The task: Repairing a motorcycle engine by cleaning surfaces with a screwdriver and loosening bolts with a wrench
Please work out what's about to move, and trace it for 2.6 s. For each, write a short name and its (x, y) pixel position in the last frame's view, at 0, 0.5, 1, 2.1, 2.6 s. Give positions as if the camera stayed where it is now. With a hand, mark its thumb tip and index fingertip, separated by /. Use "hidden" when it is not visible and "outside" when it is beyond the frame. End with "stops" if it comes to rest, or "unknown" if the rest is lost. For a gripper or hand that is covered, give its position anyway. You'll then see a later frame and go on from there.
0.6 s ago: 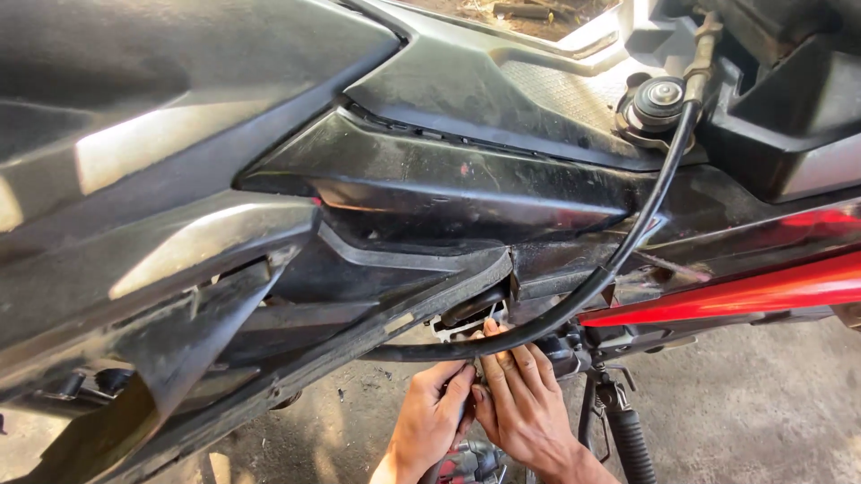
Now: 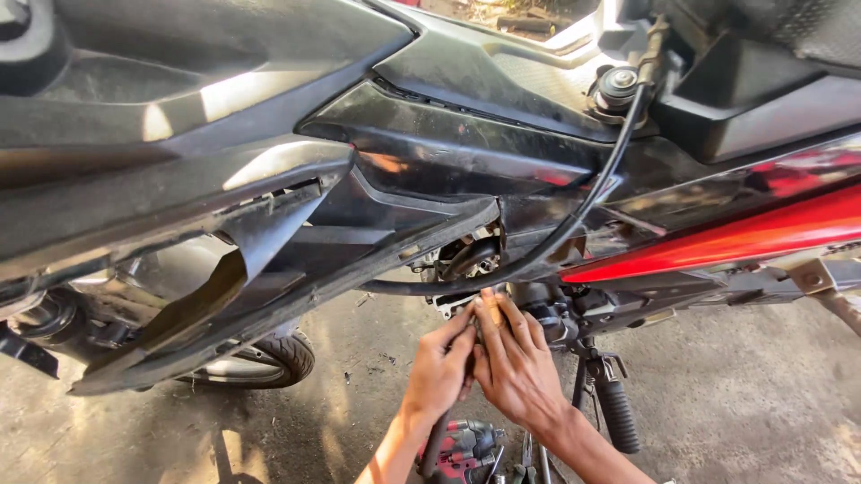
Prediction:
dark-handled screwdriver: (451, 390) (451, 374) (466, 345) hidden (452, 357)
right hand: (478, 346)/(480, 302) (476, 344)/(480, 305) (481, 335)/(485, 296) (506, 309)/(490, 301) (496, 360)/(500, 333)

